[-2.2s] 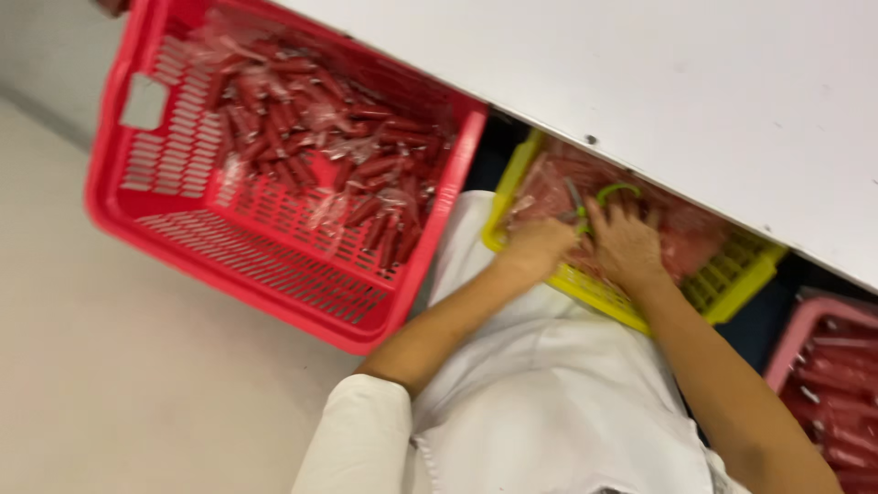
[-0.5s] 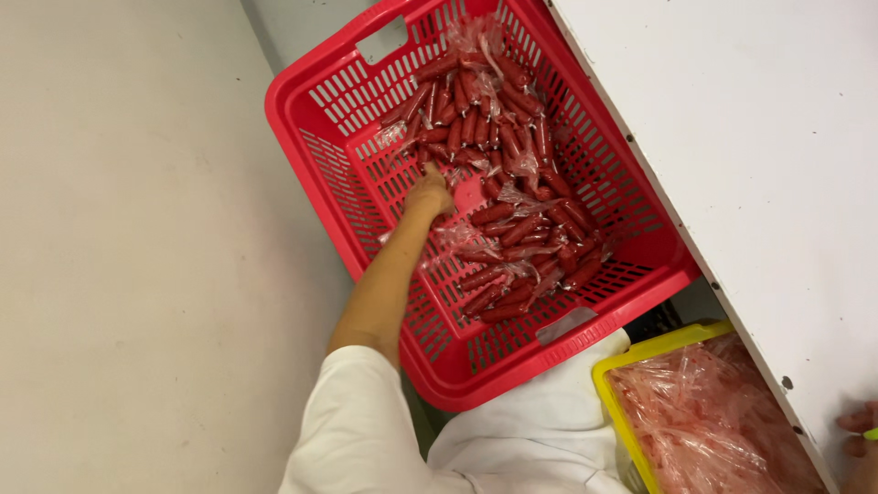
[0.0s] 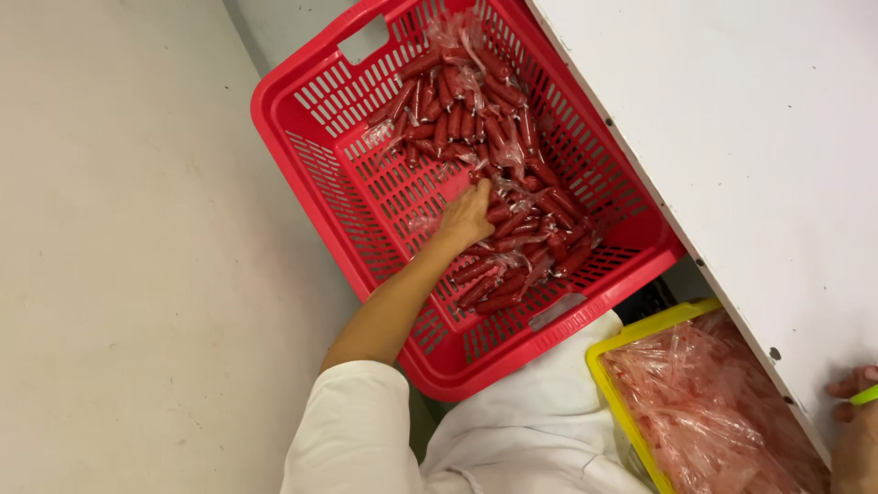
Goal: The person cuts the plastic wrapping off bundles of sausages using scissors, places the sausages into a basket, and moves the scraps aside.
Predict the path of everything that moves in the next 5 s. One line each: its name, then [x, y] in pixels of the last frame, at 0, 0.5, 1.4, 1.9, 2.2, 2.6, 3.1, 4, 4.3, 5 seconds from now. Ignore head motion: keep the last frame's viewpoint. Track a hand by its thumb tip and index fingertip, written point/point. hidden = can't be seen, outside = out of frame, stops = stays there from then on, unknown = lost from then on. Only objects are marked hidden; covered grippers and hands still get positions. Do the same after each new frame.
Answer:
green-handled scissors: hidden outside [667, 468] [713, 489] [716, 489] [740, 483] [726, 488] [722, 489] [743, 492] outside
bundle of wrapped red sausages: [499, 213] [514, 216] [555, 261] [818, 409] [808, 409] [796, 411] [800, 413] [784, 410] [773, 418] [763, 422]
left hand: [489, 235]/[485, 199] [504, 238]/[502, 200] [562, 261]/[583, 241] [843, 401]/[850, 378] [839, 409]/[820, 365] [834, 427]/[805, 367] [832, 420]/[816, 373] [819, 418]/[800, 375] [810, 424]/[788, 386] [798, 436]/[769, 391]

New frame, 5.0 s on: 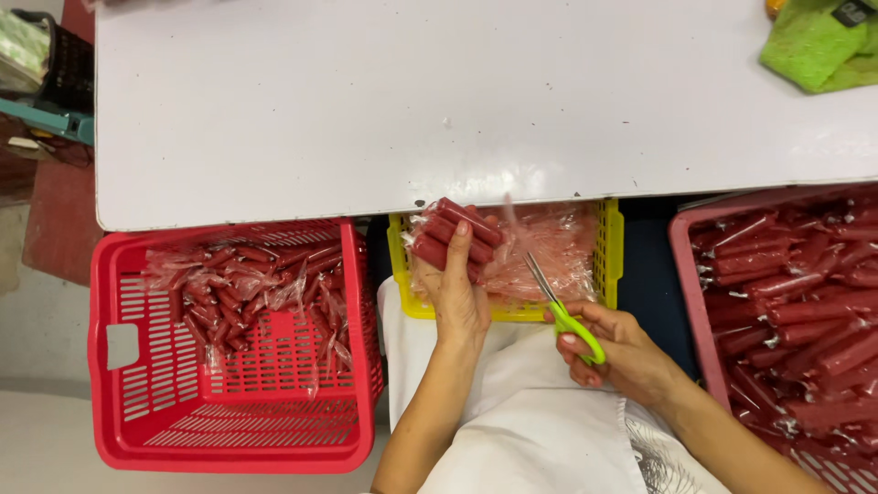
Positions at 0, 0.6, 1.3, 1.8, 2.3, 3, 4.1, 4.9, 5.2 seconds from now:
green-handled scissors: [560, 310] outside outside [510, 237] [506, 242] [561, 243] [536, 90] stops
bundle of wrapped red sausages: [457, 239] [871, 322] hidden hidden hidden hidden hidden hidden hidden
bundle of wrapped red sausages: hidden hidden hidden hidden hidden hidden hidden [319, 325] [342, 329]
left hand: [466, 226]/[445, 219] [766, 311]/[791, 249] [538, 334]/[537, 244] unknown
right hand: [565, 339]/[553, 314] outside outside [503, 239]/[502, 226] [512, 234]/[513, 238] [582, 259]/[557, 225] [539, 119]/[531, 91] stops

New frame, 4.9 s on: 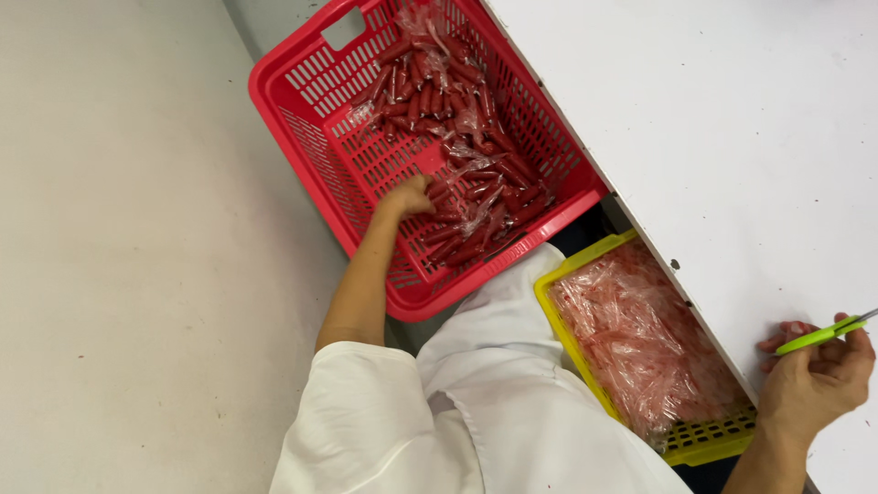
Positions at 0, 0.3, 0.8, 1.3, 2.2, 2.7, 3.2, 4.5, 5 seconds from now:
green-handled scissors: [840, 328] [834, 322] [818, 333] [817, 323] [722, 388] [718, 433] [737, 449] [656, 437] [647, 425]
bundle of wrapped red sausages: [439, 196] [441, 216] [412, 210] [438, 234] [465, 214] [667, 395] [651, 380] [648, 352] [650, 360]
left hand: [435, 215]/[441, 194] [442, 237]/[455, 207] [426, 212]/[404, 199] [452, 244]/[443, 209] [466, 217]/[480, 193] [663, 421]/[721, 395] [651, 418]/[696, 372] [640, 375]/[688, 333] [637, 392]/[692, 347]
right hand: [807, 336]/[839, 320] [804, 332]/[834, 317] [809, 327]/[829, 312] [795, 331]/[827, 309] [693, 405]/[720, 369] [721, 435]/[749, 410] [708, 459]/[760, 427] [637, 460]/[656, 427] [634, 455]/[650, 417]

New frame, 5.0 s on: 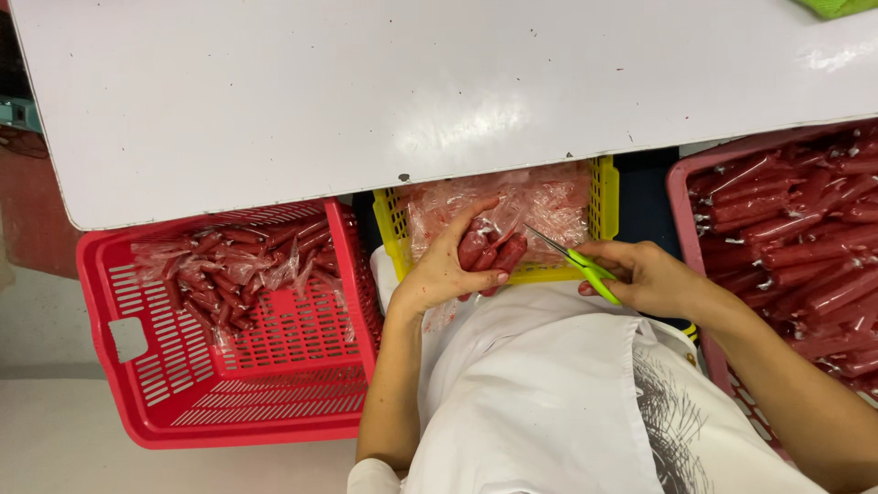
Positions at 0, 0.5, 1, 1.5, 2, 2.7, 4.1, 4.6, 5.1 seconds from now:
green-handled scissors: [576, 259] [550, 264] [557, 273] [592, 255] [552, 236] [541, 251] [527, 249] [539, 256] [543, 242]
bundle of wrapped red sausages: [491, 251] [503, 240] [510, 260] [507, 270] [453, 198] [427, 199] [448, 174] [446, 161] [460, 157]
left hand: [512, 283]/[501, 200] [522, 269]/[495, 176] [527, 284]/[513, 199] [501, 280]/[514, 235] [453, 198]/[471, 161] [432, 183]/[421, 175] [425, 175]/[450, 142] [417, 153]/[443, 132] [439, 141]/[451, 131]
right hand: [598, 288]/[570, 252] [559, 305]/[544, 266] [563, 309]/[548, 274] [589, 293]/[579, 254] [550, 260]/[549, 216] [552, 279]/[553, 253] [525, 282]/[519, 241] [537, 283]/[534, 241] [555, 271]/[543, 232]

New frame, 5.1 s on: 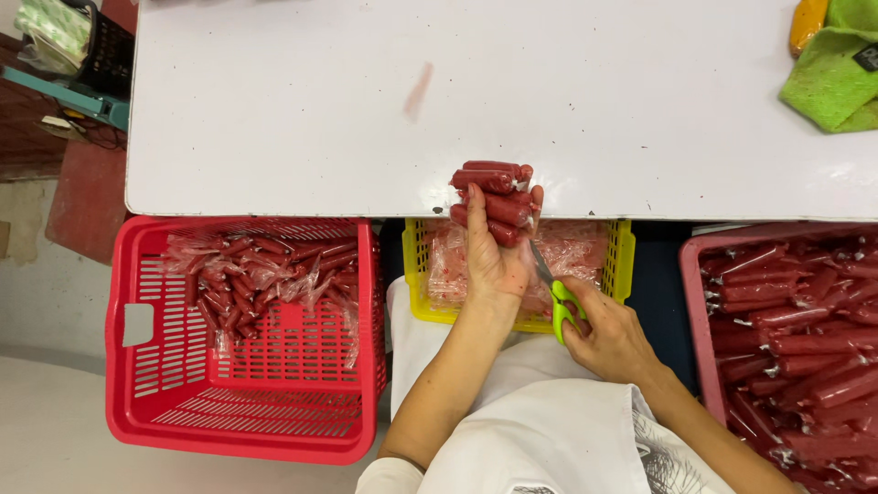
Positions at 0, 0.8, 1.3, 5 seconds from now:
left hand: [477, 181]/[487, 177] [489, 182]/[491, 176] [485, 183]/[484, 174] [260, 222]/[249, 222]
right hand: [566, 321]/[559, 280] [557, 324]/[541, 303] [569, 338]/[552, 312] unknown

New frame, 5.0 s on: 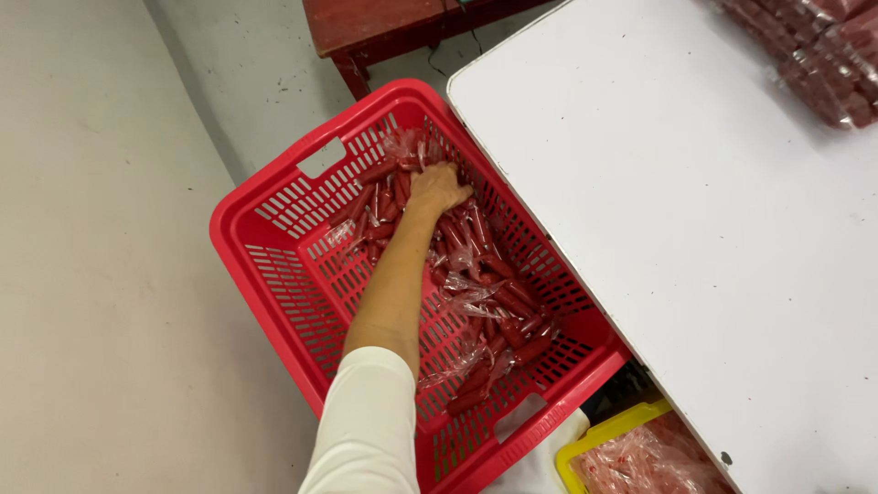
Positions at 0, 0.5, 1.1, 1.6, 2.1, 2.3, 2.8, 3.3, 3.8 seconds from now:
left hand: [467, 190]/[455, 173] [466, 259]/[453, 238] [427, 248]/[427, 244] [459, 298]/[473, 270] outside/[673, 473] [620, 468]/[635, 463] outside [612, 483]/[616, 480] [596, 473]/[632, 464]

